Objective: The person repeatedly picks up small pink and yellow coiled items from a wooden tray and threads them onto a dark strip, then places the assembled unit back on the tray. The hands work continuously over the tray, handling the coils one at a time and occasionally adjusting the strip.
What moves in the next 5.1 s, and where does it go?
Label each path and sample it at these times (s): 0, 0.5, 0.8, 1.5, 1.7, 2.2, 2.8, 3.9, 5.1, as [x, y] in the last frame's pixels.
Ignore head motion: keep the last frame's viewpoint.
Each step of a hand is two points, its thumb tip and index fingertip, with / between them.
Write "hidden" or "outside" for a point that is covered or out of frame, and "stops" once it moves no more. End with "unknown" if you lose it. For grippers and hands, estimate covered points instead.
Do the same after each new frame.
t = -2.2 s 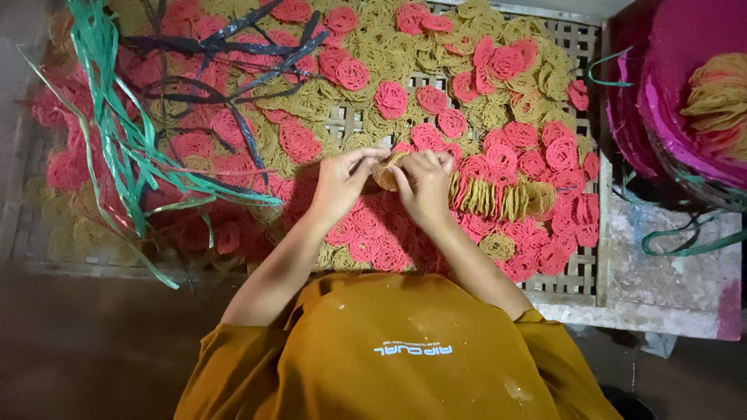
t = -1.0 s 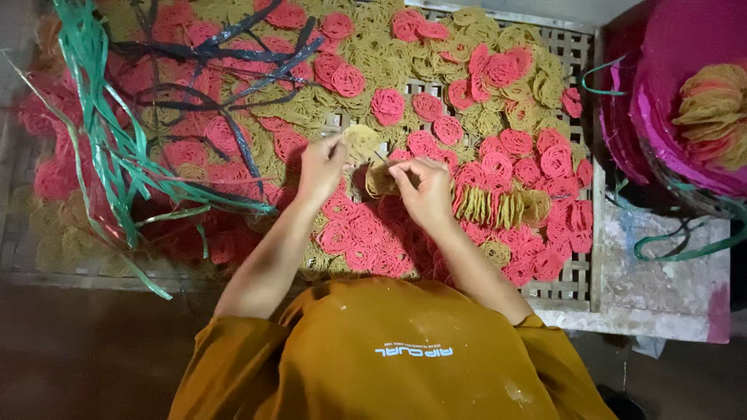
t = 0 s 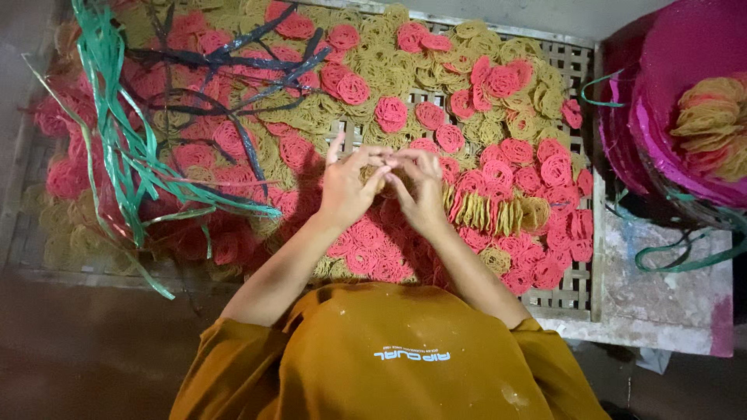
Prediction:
yellow coil: hidden hidden [351, 111] [371, 156] [379, 162] [378, 177] hidden hidden hidden
left hand: [389, 164]/[389, 158] [337, 103]/[338, 87] [349, 98]/[348, 95] [361, 158]/[369, 142] [361, 165]/[375, 155] [372, 164]/[376, 161] [347, 160]/[352, 151] [366, 172]/[376, 162] [340, 144]/[347, 133]
right hand: [393, 170]/[388, 159] [396, 173]/[392, 167] [394, 172]/[391, 167] [382, 174]/[387, 174] [384, 171]/[388, 173] [402, 162]/[398, 149] [387, 176]/[384, 171] stops

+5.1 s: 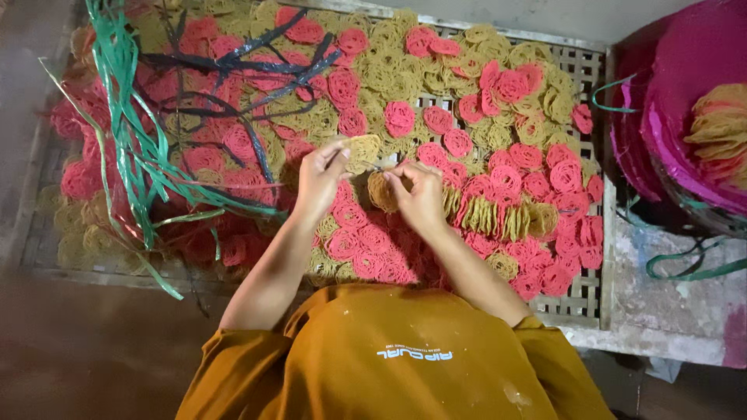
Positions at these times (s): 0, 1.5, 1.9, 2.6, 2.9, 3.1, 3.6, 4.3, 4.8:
yellow coil: [362, 152] [386, 170] [382, 187] hidden hidden hidden hidden hidden hidden
yellow coil: hidden hidden hidden [350, 152] [364, 148] [377, 160] [383, 183] hidden hidden
pink coil: hidden hidden hidden hidden hidden hidden hidden [338, 182] [356, 164]
left hand: [348, 148]/[355, 137] [384, 171]/[384, 165] [387, 170]/[393, 160] [348, 146]/[347, 143] [347, 149]/[345, 151] [362, 160]/[357, 157] [383, 169]/[383, 167] [330, 183]/[326, 183] [349, 160]/[362, 145]
right hand: [386, 172]/[386, 175] [384, 184]/[392, 180] [392, 175]/[389, 170] [402, 180]/[398, 177] [388, 177]/[389, 178] [384, 176]/[389, 178] [411, 168]/[409, 154] [400, 179]/[397, 179] [380, 184]/[382, 182]

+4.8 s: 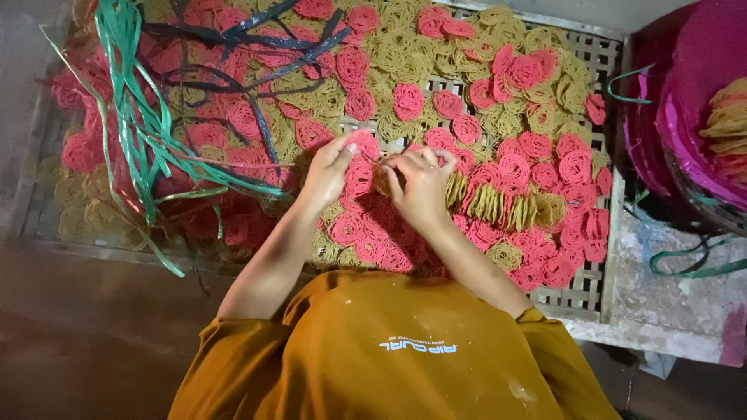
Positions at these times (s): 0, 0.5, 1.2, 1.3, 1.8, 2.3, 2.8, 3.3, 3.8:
pink coil: [362, 147] [374, 158] [378, 157] [383, 155] hidden hidden hidden hidden hidden
pink coil: hidden hidden [362, 185] [359, 192] [373, 152] [388, 160] [378, 169] hidden hidden
pink coil: hidden hidden hidden hidden hidden [336, 148] [336, 148] [336, 148] [363, 138]
left hand: [355, 143]/[368, 128] [371, 168]/[381, 138] [361, 189]/[353, 166] [362, 188]/[365, 169] [362, 162]/[362, 157] [376, 171]/[377, 153] [369, 154]/[374, 139] [320, 152]/[348, 127] [351, 132]/[359, 119]
right hand: [386, 168]/[388, 167] [389, 162]/[392, 160] [380, 165]/[380, 169] [391, 154]/[388, 159] [386, 167]/[385, 169] [389, 169]/[394, 164] [403, 157]/[402, 140] [406, 157]/[400, 157] [391, 165]/[392, 163]

